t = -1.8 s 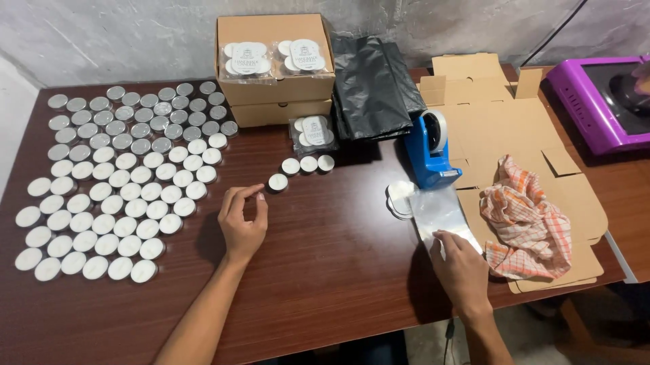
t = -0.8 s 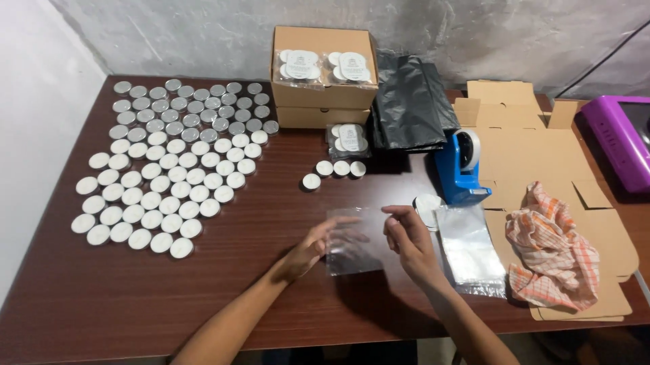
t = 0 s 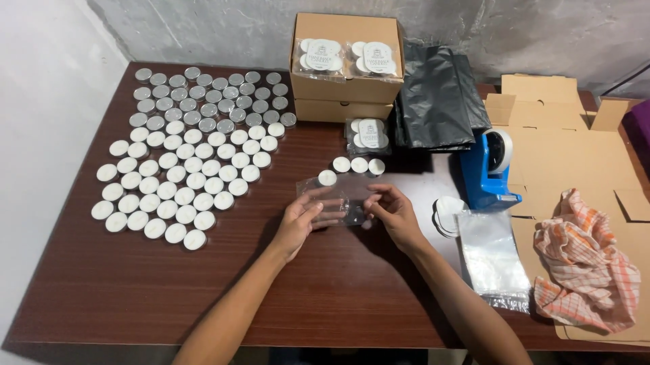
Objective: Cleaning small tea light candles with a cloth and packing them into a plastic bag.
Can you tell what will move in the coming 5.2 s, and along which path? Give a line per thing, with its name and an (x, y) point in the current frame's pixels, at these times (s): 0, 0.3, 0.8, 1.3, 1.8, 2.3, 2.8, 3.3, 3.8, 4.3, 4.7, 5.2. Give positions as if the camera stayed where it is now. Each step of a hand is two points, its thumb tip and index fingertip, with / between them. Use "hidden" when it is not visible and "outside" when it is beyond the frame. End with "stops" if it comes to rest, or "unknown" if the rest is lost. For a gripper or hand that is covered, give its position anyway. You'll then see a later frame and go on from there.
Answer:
clear plastic bag: (335, 201) (335, 198) (337, 198) (306, 175) (303, 174) (317, 187) (335, 196) (346, 209) (348, 210) (350, 214) (334, 194) (334, 192)
white tea light candle: (327, 178) (327, 178) (327, 178) (327, 178) (334, 184) (358, 196) (385, 186) (359, 211) (345, 222) (338, 228) (319, 210) (319, 211)
left hand: (322, 205)/(332, 188) (323, 201)/(334, 193) (322, 202)/(329, 195) (288, 180)/(288, 170) (290, 181)/(289, 172) (306, 189)/(306, 182) (317, 197)/(317, 189) (328, 209)/(336, 200) (326, 206)/(341, 201) (324, 203)/(344, 201) (299, 185)/(322, 179) (300, 187)/(321, 179)
right hand: (367, 204)/(369, 189) (369, 200)/(376, 195) (371, 195)/(375, 197) (365, 201)/(367, 191) (332, 211)/(339, 188) (359, 206)/(371, 192) (379, 198)/(385, 178) (363, 225)/(357, 199) (371, 207)/(367, 200) (398, 199)/(380, 210) (382, 191)/(380, 168) (381, 192)/(389, 175)

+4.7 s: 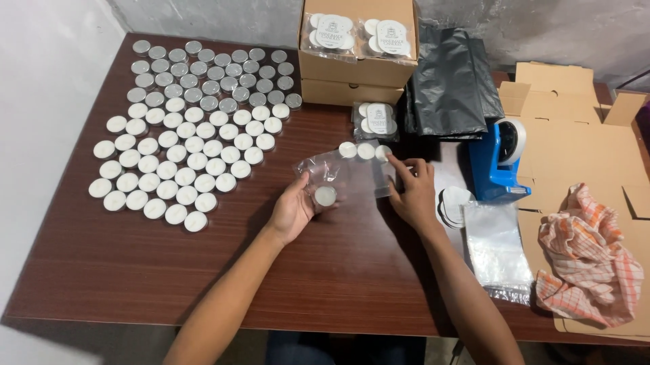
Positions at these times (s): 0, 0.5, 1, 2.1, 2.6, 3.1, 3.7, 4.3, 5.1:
clear plastic bag: (342, 180) (342, 178) (347, 186) (360, 201) (358, 203) (346, 182) (306, 152) (343, 181) (353, 194)
white tea light candle: (325, 197) (326, 197) (328, 200) (341, 215) (339, 215) (327, 202) (297, 181) (324, 200) (335, 209)
white tea light candle: (383, 153) (390, 164) (407, 168) (373, 195) (357, 204) (321, 180) (284, 163) (319, 180) (333, 188)
white tea light candle: (366, 151) (366, 151) (366, 151) (366, 151) (366, 151) (366, 151) (365, 150) (403, 183) (406, 196)
white tea light candle: (347, 150) (347, 150) (347, 150) (347, 150) (347, 150) (347, 150) (347, 150) (385, 185) (387, 184)
left hand: (307, 170)/(330, 165) (307, 172)/(329, 165) (311, 174)/(333, 168) (339, 201)/(351, 191) (340, 202)/(353, 195) (322, 189)/(337, 178) (287, 163)/(300, 157) (319, 180)/(335, 178) (330, 188)/(350, 186)
right hand: (390, 179)/(389, 156) (389, 180)/(399, 164) (400, 177)/(408, 161) (376, 209)/(370, 179) (374, 208)/(367, 205) (426, 180)/(413, 163) (346, 183)/(348, 157) (393, 198)/(397, 182) (401, 210)/(406, 186)

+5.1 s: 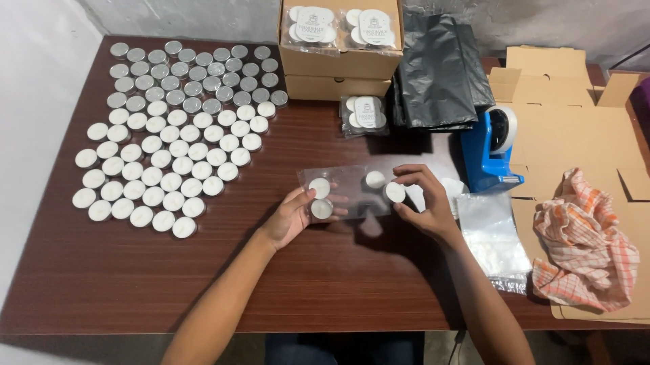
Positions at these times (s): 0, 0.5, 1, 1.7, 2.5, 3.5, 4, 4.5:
clear plastic bag: (340, 193) (354, 206) (353, 209) (340, 188) (345, 195) (354, 209) (353, 209) (347, 206)
white tea light candle: (322, 209) (331, 220) (335, 222) (323, 211) (322, 212) (328, 222) stops
white tea light candle: (319, 188) (332, 200) (335, 202) (317, 190) (318, 191) (330, 202) (330, 202) (324, 202)
white tea light candle: (395, 192) (379, 210) (359, 221) (343, 205) (343, 208) (349, 223) stops
white tea light candle: (375, 179) (375, 179) (375, 179) (378, 184) (402, 190) (376, 209) (363, 204) (346, 198)
left hand: (315, 188)/(337, 184) (329, 203)/(348, 197) (335, 208)/(350, 199) (319, 193)/(334, 179) (318, 193)/(336, 181) (331, 208)/(348, 192) (332, 208)/(347, 193) (328, 202)/(338, 189)
right hand: (390, 206)/(394, 182) (384, 224)/(375, 198) (381, 218)/(374, 211) (387, 196)/(389, 185) (399, 202)/(402, 177) (380, 220)/(373, 193) (378, 213)/(376, 206) (412, 207)/(397, 193)

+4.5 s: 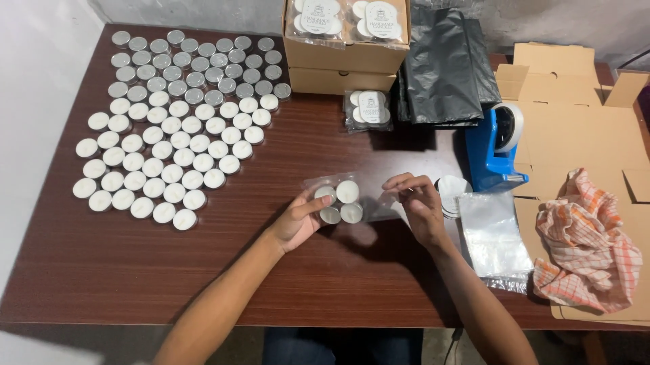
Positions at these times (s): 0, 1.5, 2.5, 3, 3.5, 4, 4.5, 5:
white tea light candle: (329, 215) (350, 227) (344, 219) stops
white tea light candle: (325, 196) (352, 210) (344, 203) stops
white tea light candle: (351, 213) (371, 228) (365, 219) stops
white tea light candle: (347, 192) (374, 210) (366, 203) (366, 204) (369, 206) stops
white printed paper label: (452, 192) (452, 192) (448, 189) (448, 189) (465, 170) (424, 163) (369, 159) (363, 185)
left hand: (330, 196)/(340, 183) (341, 197)/(358, 191) (331, 189)/(348, 179) (332, 189)/(347, 180) (333, 189)/(349, 185) (335, 196)/(352, 187) (338, 199)/(353, 182) (335, 195)/(348, 183)
right hand: (415, 202)/(399, 187) (388, 186)/(378, 191) (439, 195)/(458, 174) (441, 199)/(453, 173) (457, 176)/(469, 153) (440, 157)/(443, 145) (373, 146)/(363, 136) (371, 173)/(361, 166)

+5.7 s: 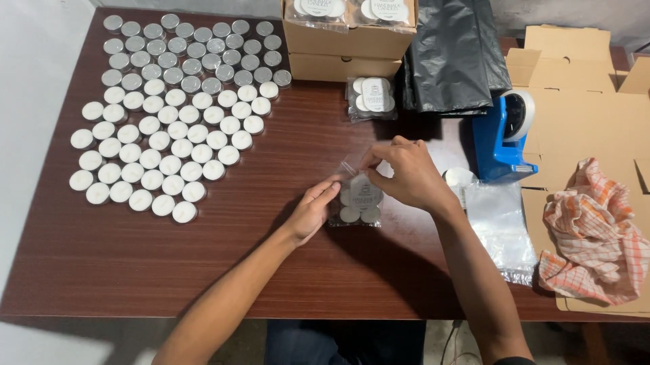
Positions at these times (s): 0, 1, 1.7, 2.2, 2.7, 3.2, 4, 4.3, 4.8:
clear plastic bag: (356, 197) (357, 198) (356, 199) (360, 196) (359, 191) (356, 187) (359, 189) (366, 189) (369, 185)
white printed paper label: (362, 192) (360, 203) (359, 205) (364, 205) (365, 203) (359, 198) (362, 199) (368, 196) hidden
left hand: (339, 187)/(347, 177) (339, 182)/(351, 169) (340, 182)/(353, 170) (341, 187)/(357, 175) (339, 185)/(355, 172) (340, 178)/(358, 166) (343, 183)/(362, 178) (352, 184)/(355, 182) (344, 190)/(347, 185)
right hand: (373, 175)/(365, 172) (366, 186)/(364, 187) (364, 187)/(369, 190) (414, 332)/(404, 335) (445, 314)/(434, 331) (380, 186)/(383, 165) (383, 183)/(383, 177) (391, 184)/(389, 179) (393, 183)/(392, 177)

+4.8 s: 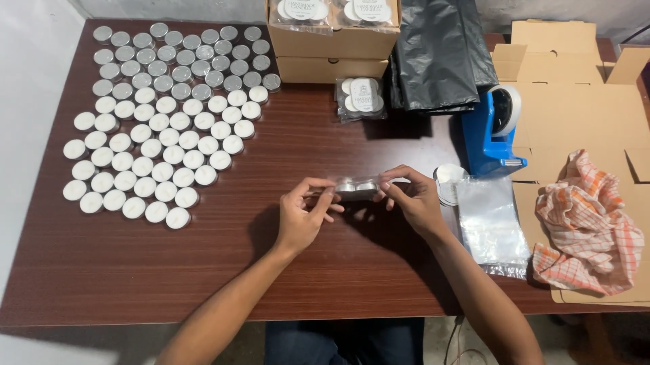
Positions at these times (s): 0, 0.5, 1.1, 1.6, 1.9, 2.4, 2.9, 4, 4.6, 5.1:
clear plastic bag: (357, 187) (354, 185) (356, 188) (357, 192) (356, 191) (356, 193) (356, 201) stops
left hand: (332, 192)/(335, 188) (332, 191)/(330, 199) (334, 195)/(333, 201) (333, 199)/(333, 196) (333, 198)/(333, 204) (331, 204)/(331, 213) (328, 197)/(326, 206) (350, 210)/(340, 178) (345, 206)/(342, 192) (337, 203)/(341, 187)
right hand: (381, 184)/(381, 177) (387, 181)/(384, 190) (383, 188)/(380, 186) (382, 193)/(382, 191) (384, 190)/(386, 198) (383, 199)/(390, 200) (368, 210)/(373, 197) (370, 199)/(367, 189) (369, 200)/(370, 176) (369, 199)/(370, 183)

